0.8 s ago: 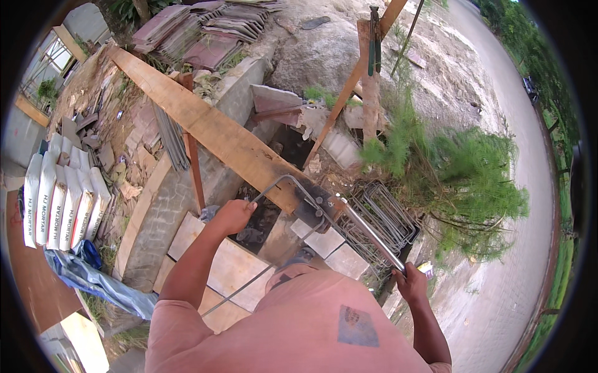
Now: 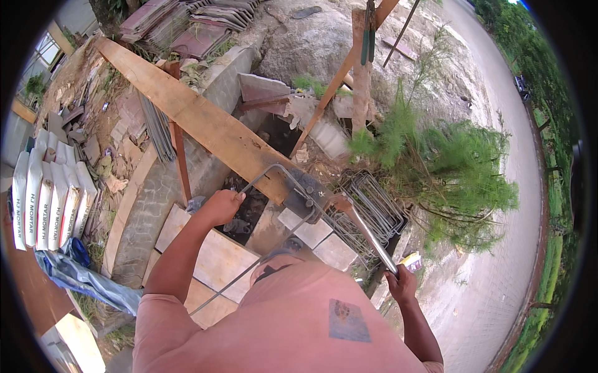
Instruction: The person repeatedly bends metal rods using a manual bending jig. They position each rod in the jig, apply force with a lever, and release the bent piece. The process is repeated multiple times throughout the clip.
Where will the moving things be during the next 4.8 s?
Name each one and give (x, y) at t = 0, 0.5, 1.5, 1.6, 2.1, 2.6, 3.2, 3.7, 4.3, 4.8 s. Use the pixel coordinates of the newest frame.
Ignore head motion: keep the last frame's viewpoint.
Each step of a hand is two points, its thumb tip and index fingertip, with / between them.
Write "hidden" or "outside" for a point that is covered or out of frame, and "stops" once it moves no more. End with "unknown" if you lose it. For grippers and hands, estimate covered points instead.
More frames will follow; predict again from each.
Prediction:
bent steel rod: (261, 259) (262, 255) (259, 255) (260, 255) (260, 259) (260, 258) (242, 234) (228, 233) (235, 230) (244, 236)
silver metal bending lever: (368, 235) (378, 234) (371, 230) (374, 234) (380, 203) (371, 187) (355, 171) (355, 167) (367, 201) (357, 235)
left hand: (244, 195)/(233, 209) (241, 193)/(230, 206) (242, 194)/(231, 205) (242, 194)/(231, 205) (244, 195)/(233, 206) (242, 196)/(232, 207) (203, 216)/(192, 208) (162, 270)/(167, 270) (165, 259)/(174, 262) (172, 252)/(181, 258)
right hand: (385, 273)/(395, 275) (388, 240)/(399, 230) (388, 250)/(402, 248) (387, 250)/(402, 248) (397, 205)/(405, 199) (392, 181)/(393, 176) (394, 164)/(396, 161) (399, 159)/(400, 156) (403, 225)/(407, 224) (370, 269)/(383, 270)

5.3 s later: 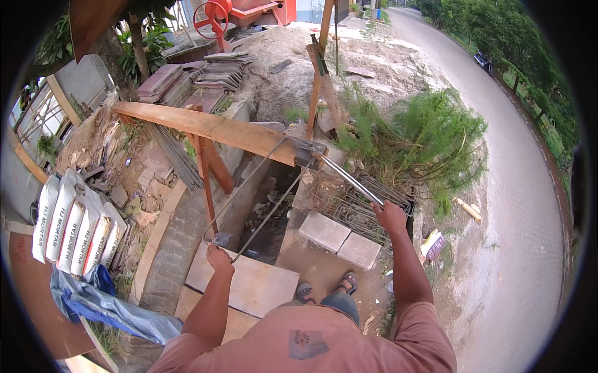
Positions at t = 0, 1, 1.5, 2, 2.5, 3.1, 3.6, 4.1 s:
bent steel rod: (272, 212) (268, 221) (267, 210) (283, 203) (355, 167) (420, 211) (387, 183) hidden
silver metal bending lever: (353, 182) (340, 192) (340, 189) (361, 184) (412, 286) (416, 295) (424, 336) (414, 274)
left hand: (209, 243)/(217, 248) (205, 250)/(213, 254) (203, 242)/(211, 246) (197, 249)/(210, 258) (352, 230)/(319, 246) (403, 199)/(396, 207) (371, 169)/(358, 161) (301, 307)/(287, 304)
right hand: (373, 204)/(386, 212) (363, 219)/(372, 229) (357, 218)/(367, 228) (374, 214)/(380, 221) (417, 295)/(419, 296) (417, 313)/(419, 321) (420, 346)/(420, 351) (419, 288)/(423, 291)

